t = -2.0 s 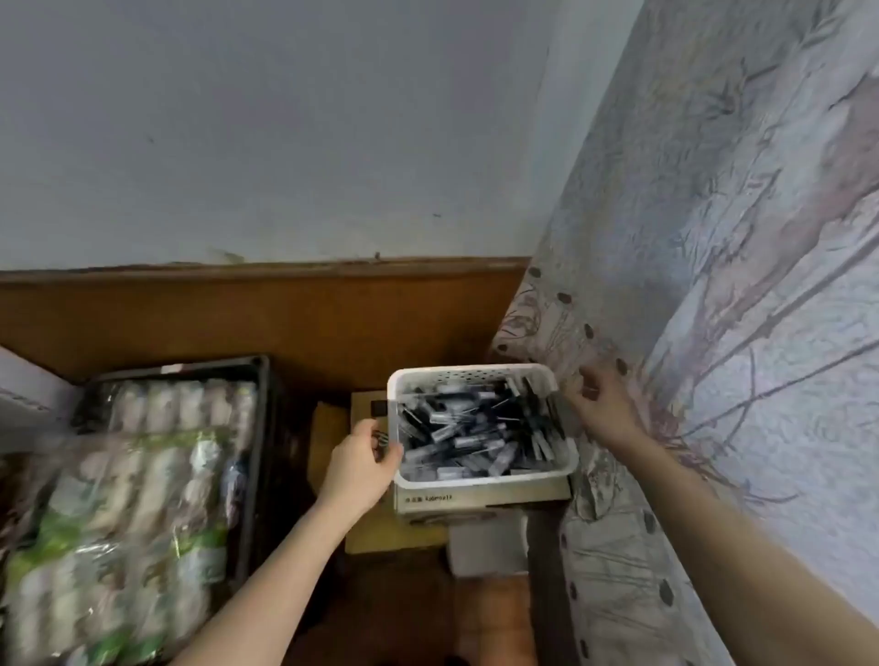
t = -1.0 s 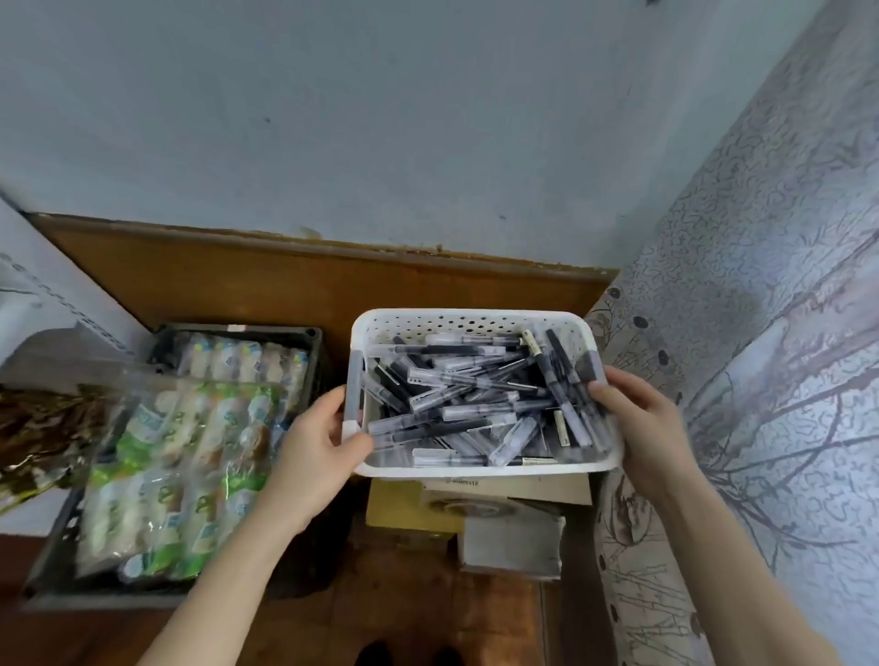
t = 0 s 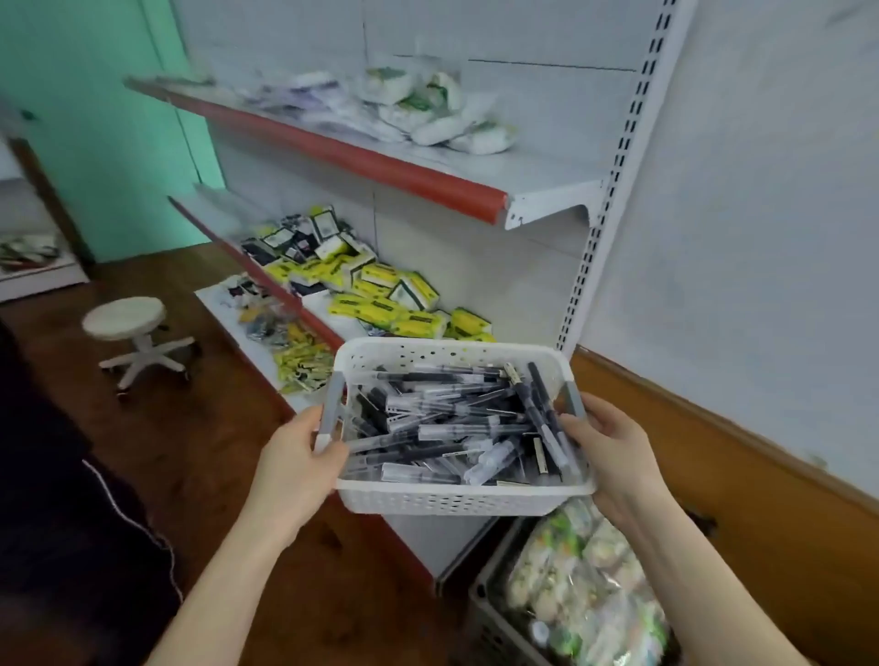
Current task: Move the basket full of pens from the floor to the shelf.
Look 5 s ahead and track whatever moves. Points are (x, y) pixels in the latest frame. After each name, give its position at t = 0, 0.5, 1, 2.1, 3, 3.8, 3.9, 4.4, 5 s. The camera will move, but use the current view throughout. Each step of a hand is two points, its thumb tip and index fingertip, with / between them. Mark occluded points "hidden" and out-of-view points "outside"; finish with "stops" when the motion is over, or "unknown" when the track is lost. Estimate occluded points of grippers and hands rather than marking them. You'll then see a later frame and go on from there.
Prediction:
white plastic basket of pens: (457, 430) (304, 318) (223, 242) (142, 164) (164, 149) (184, 151) (186, 151) (187, 153) (197, 174)
left hand: (346, 431)/(342, 390) (216, 324)/(216, 306) (153, 242)/(154, 231) (94, 157)/(94, 153) (130, 144)/(135, 139) (154, 144)/(161, 142) (158, 143)/(164, 141) (174, 145)/(177, 143) (184, 163)/(186, 165)
right hand: (555, 416)/(551, 395) (369, 299)/(369, 283) (268, 220)/(269, 210) (172, 155)/(172, 146) (187, 147)/(187, 141) (202, 147)/(203, 143) (205, 149)/(208, 146) (200, 157)/(202, 154) (209, 173)/(214, 173)

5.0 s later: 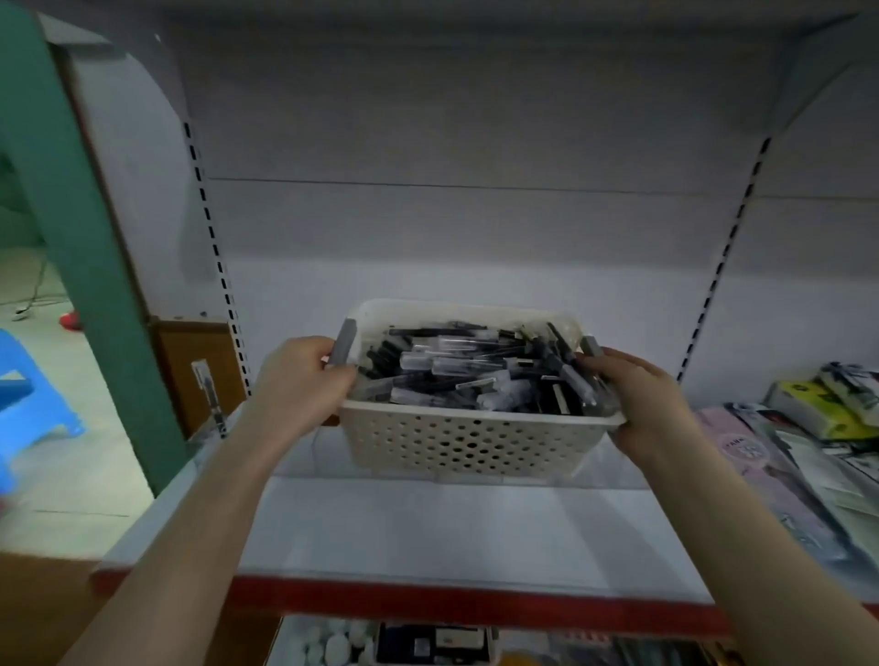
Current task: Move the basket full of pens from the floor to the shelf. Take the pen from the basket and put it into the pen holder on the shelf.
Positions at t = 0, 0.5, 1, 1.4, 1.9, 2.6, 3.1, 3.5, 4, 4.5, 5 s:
white plastic basket of pens: (472, 389) (486, 619) outside outside outside outside outside outside outside outside hidden
left hand: (349, 367)/(355, 372) (316, 526)/(320, 528) outside outside outside outside outside outside outside outside outside
right hand: (576, 361)/(572, 353) (640, 501)/(620, 489) outside outside outside outside outside outside outside outside outside

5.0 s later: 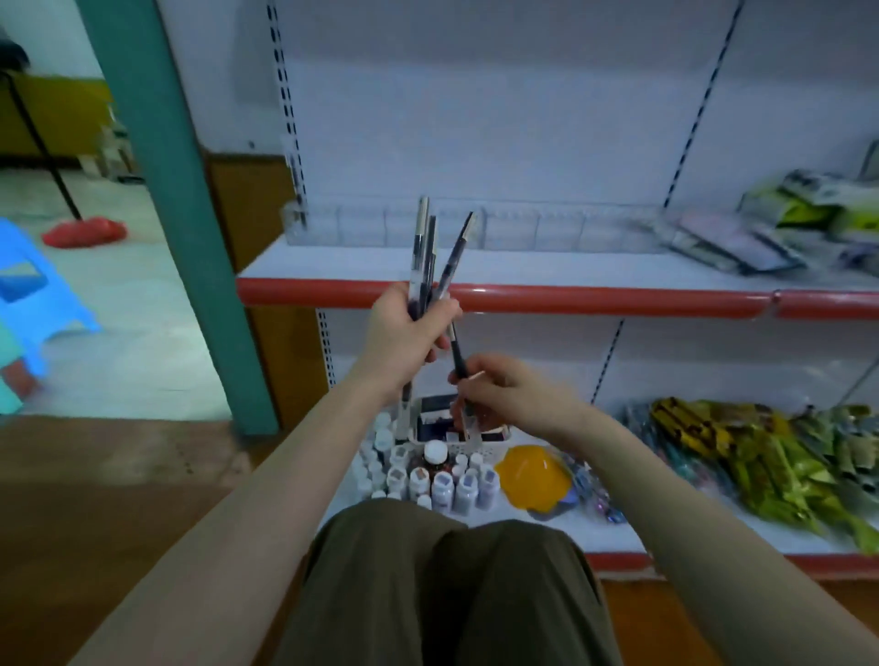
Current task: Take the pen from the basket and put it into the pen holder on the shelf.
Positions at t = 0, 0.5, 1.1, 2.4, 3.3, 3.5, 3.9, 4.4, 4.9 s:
bunch of black pens: (420, 282) (354, 244) (218, 176) (242, 175) (199, 195) (195, 185) (188, 194) (192, 196) (178, 146)
black pen with clear cap: (461, 373) (466, 262) (310, 133) hidden (278, 178) stops
black pen with clear cap: hidden hidden hidden (264, 156) (298, 136) (286, 144) (288, 180) stops
black pen with clear cap: hidden hidden hidden hidden hidden hidden (199, 189) (212, 186) (263, 166)
left hand: (452, 298)/(442, 307) (390, 250)/(381, 253) (235, 164)/(244, 172) (263, 177)/(268, 181) (209, 169)/(223, 172) (204, 167)/(219, 163) (202, 185)/(207, 173) (213, 181)/(208, 165) (198, 132)/(195, 120)
right hand: (453, 382)/(446, 384) (467, 272)/(466, 252) (318, 105)/(320, 100) (267, 135)/(268, 145) (294, 133)/(297, 128) (285, 125)/(288, 118) (285, 165)/(291, 166) (259, 173)/(258, 184) (302, 190)/(298, 182)

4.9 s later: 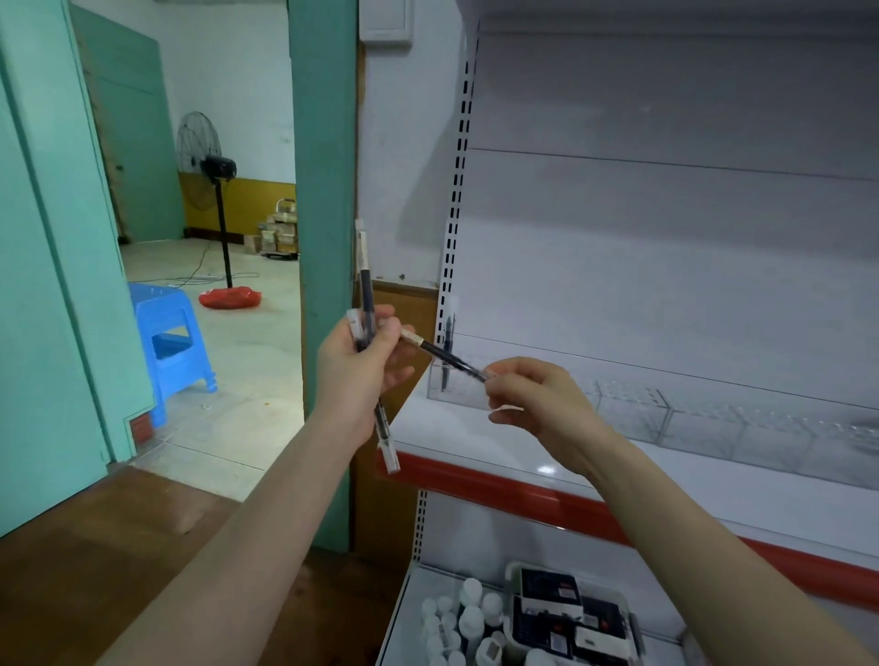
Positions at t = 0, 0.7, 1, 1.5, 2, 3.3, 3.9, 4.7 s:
bunch of black pens: (368, 330) (390, 346) (394, 340) (392, 341) (389, 347) hidden hidden hidden
black pen with clear cap: (450, 360) (497, 313) (474, 310) (472, 309) (464, 343) (464, 337) hidden hidden
black pen with clear cap: (365, 288) (398, 310) (402, 312) (401, 314) (399, 322) (500, 336) (465, 330) (460, 346)
black pen with clear cap: hidden (386, 388) (391, 381) (386, 380) (381, 386) (417, 368) (422, 367) (412, 366)
left hand: (391, 317)/(392, 305) (400, 306)/(406, 306) (412, 314)/(410, 308) (410, 315)/(407, 301) (409, 325)/(403, 308) (413, 298)/(415, 298) (388, 332)/(372, 316) (372, 350)/(362, 342)
right hand: (482, 384)/(483, 380) (517, 291)/(521, 286) (487, 282)/(485, 274) (483, 277)/(481, 271) (470, 312)/(469, 310) (532, 304)/(538, 305) (470, 291)/(473, 290) (478, 318)/(484, 313)

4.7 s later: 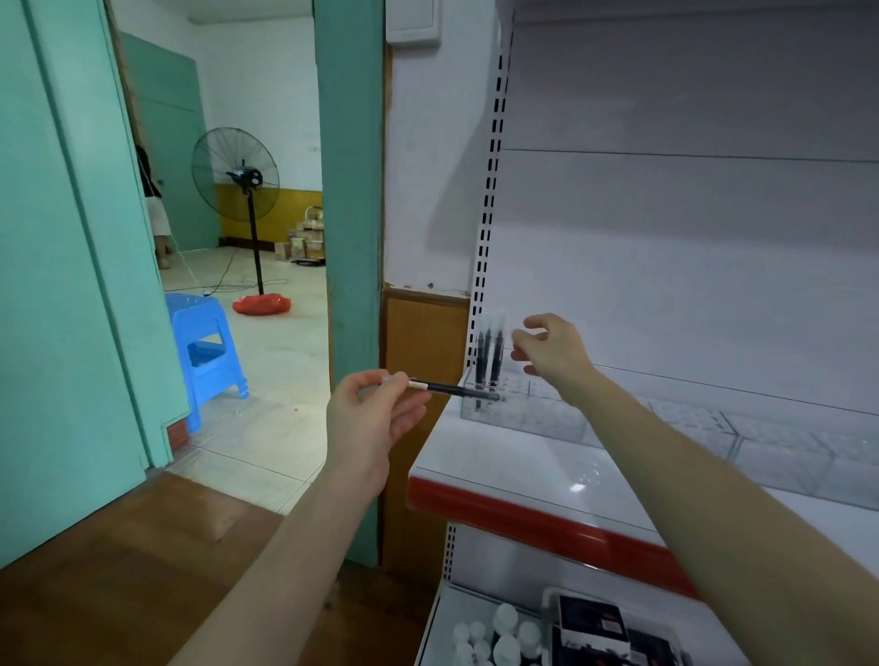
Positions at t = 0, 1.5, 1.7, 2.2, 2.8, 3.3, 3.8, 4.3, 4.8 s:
black pen with clear cap: (446, 389) (499, 360) (497, 369) (502, 382) hidden hidden hidden hidden hidden
left hand: (403, 372)/(392, 363) (540, 496)/(513, 464) (545, 499)/(514, 464) (530, 492)/(505, 456) outside outside outside outside outside
right hand: (516, 333)/(521, 327) (505, 343)/(508, 343) (501, 352)/(506, 349) (566, 415)/(562, 423) outside outside outside outside outside

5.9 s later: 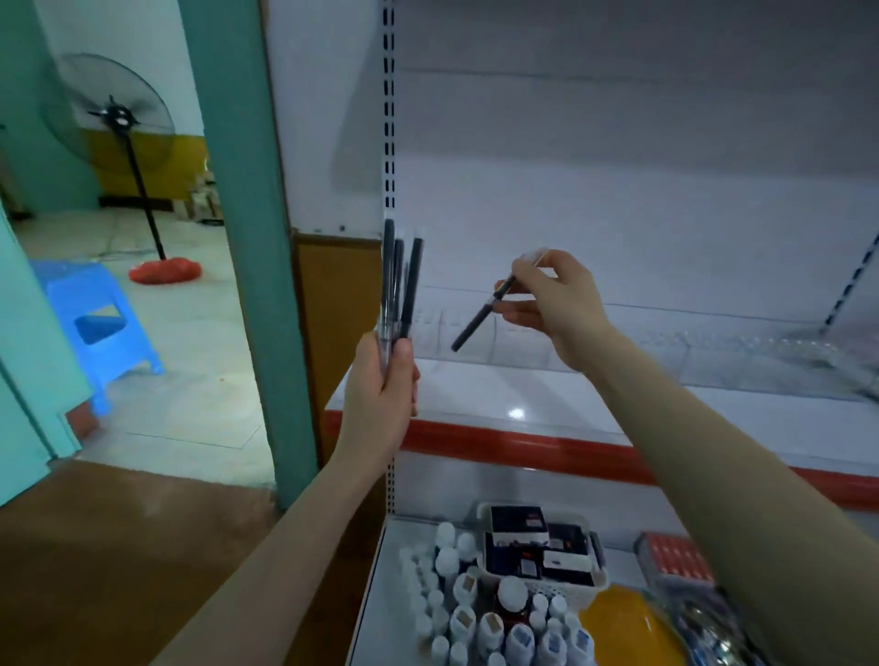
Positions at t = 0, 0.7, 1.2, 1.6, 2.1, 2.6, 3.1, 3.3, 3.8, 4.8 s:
bunch of black pens: (397, 299) (362, 253) (376, 259) (400, 262) (360, 249) (352, 256) (347, 278) (351, 282) (371, 280) (353, 288)
black pen with clear cap: (494, 301) (425, 275) (418, 286) (418, 286) (418, 286) (418, 286) hidden hidden hidden hidden
black pen with clear cap: (411, 295) (374, 252) (387, 256) (439, 258) (425, 278) (432, 253) (426, 284) (421, 297) (419, 296) (413, 293)
black pen with clear cap: hidden hidden hidden (408, 264) (366, 256) (360, 257) (380, 265) (388, 268) (407, 276) (444, 250)
left hand: (405, 336)/(413, 352) (373, 284)/(379, 298) (388, 293)/(400, 304) (420, 295)/(430, 310) (379, 279)/(396, 286) (337, 279)/(358, 312) (357, 305)/(365, 304) (360, 313)/(366, 300) (389, 314)/(399, 304) (351, 309)/(373, 311)
right hand: (513, 262)/(520, 265) (425, 247)/(430, 243) (444, 227)/(439, 232) (444, 233)/(445, 234) (446, 267)/(445, 255) (430, 249)/(431, 245) (424, 283)/(427, 285) (423, 294)/(429, 299) (405, 257)/(410, 260) (439, 251)/(443, 247)

